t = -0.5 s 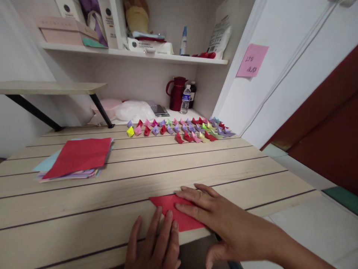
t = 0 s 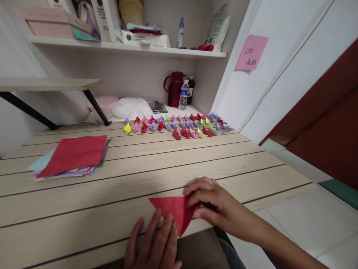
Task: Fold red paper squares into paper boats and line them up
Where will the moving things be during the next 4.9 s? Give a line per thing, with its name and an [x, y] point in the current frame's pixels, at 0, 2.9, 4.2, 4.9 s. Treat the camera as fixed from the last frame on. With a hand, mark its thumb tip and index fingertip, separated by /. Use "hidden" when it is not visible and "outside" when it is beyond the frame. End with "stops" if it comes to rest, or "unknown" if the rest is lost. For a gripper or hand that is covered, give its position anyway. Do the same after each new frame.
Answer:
red origami paper: [176, 211] hidden [154, 152] [150, 153]
right hand: [193, 216]/[189, 211] [197, 157]/[186, 161] [166, 136]/[156, 147] [159, 158]/[150, 148]

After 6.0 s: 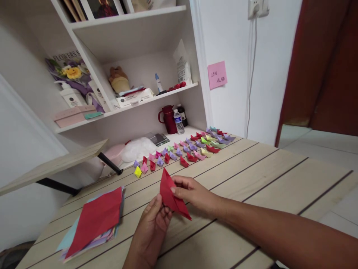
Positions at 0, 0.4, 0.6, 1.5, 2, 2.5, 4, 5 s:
red origami paper: [171, 195] [175, 197] [174, 195] [176, 198] [175, 199] [181, 205] [217, 255] [227, 268]
left hand: [164, 196]/[165, 194] [167, 194]/[160, 183] [166, 195]/[162, 185] [170, 198]/[169, 195] [168, 196]/[165, 192] [170, 195]/[171, 200] [179, 236]/[184, 219] outside/[212, 260]
right hand: [169, 191]/[166, 191] [170, 191]/[173, 191] [170, 188]/[172, 188] [171, 198]/[171, 191] [174, 202]/[169, 186] [173, 205]/[176, 198] [230, 239]/[214, 233] outside/[226, 251]

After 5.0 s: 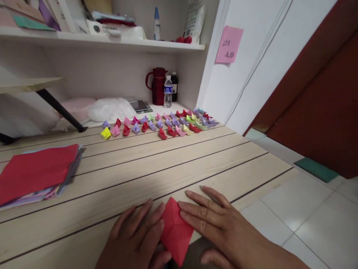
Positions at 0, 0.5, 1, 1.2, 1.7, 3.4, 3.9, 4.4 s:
red origami paper: [176, 230] [174, 231] [174, 231] [173, 230] [172, 225] [186, 250] [171, 233] [165, 238]
left hand: [167, 246]/[164, 223] [174, 258]/[169, 220] [168, 258]/[167, 220] [163, 243]/[164, 220] [151, 229]/[157, 202] unknown
right hand: outside/[179, 217] [193, 267]/[180, 221] [187, 232]/[178, 222] [185, 219]/[182, 220] [181, 212]/[176, 200] [186, 225]/[191, 222] [160, 221]/[152, 219] outside/[162, 223]

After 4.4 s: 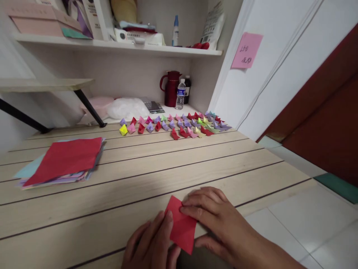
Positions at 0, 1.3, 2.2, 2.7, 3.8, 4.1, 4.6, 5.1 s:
red origami paper: [181, 224] [182, 203] [178, 202] [186, 220] [165, 151] [165, 151] [159, 146] [163, 150]
right hand: [194, 257]/[179, 212] [197, 212]/[186, 189] [192, 246]/[183, 211] [207, 238]/[191, 223] [161, 143]/[168, 144] [161, 142]/[167, 145] [160, 146]/[163, 147] [163, 148]/[165, 152]

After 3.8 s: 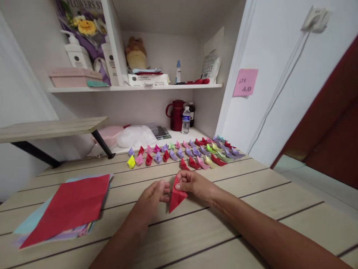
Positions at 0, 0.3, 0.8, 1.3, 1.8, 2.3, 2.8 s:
red origami paper: [177, 195] [177, 194] [170, 187] [175, 194] [174, 196] [171, 199] [163, 196]
left hand: [168, 185]/[171, 189] [173, 198]/[174, 204] [170, 198]/[168, 203] [162, 187]/[165, 191] [171, 193]/[172, 193] [173, 196]/[177, 196] [162, 197]/[159, 204]
right hand: [174, 187]/[180, 184] [173, 185]/[179, 186] [172, 192]/[174, 189] [176, 192]/[177, 196] [175, 195]/[176, 197] [175, 198]/[177, 201] [172, 188]/[174, 182]

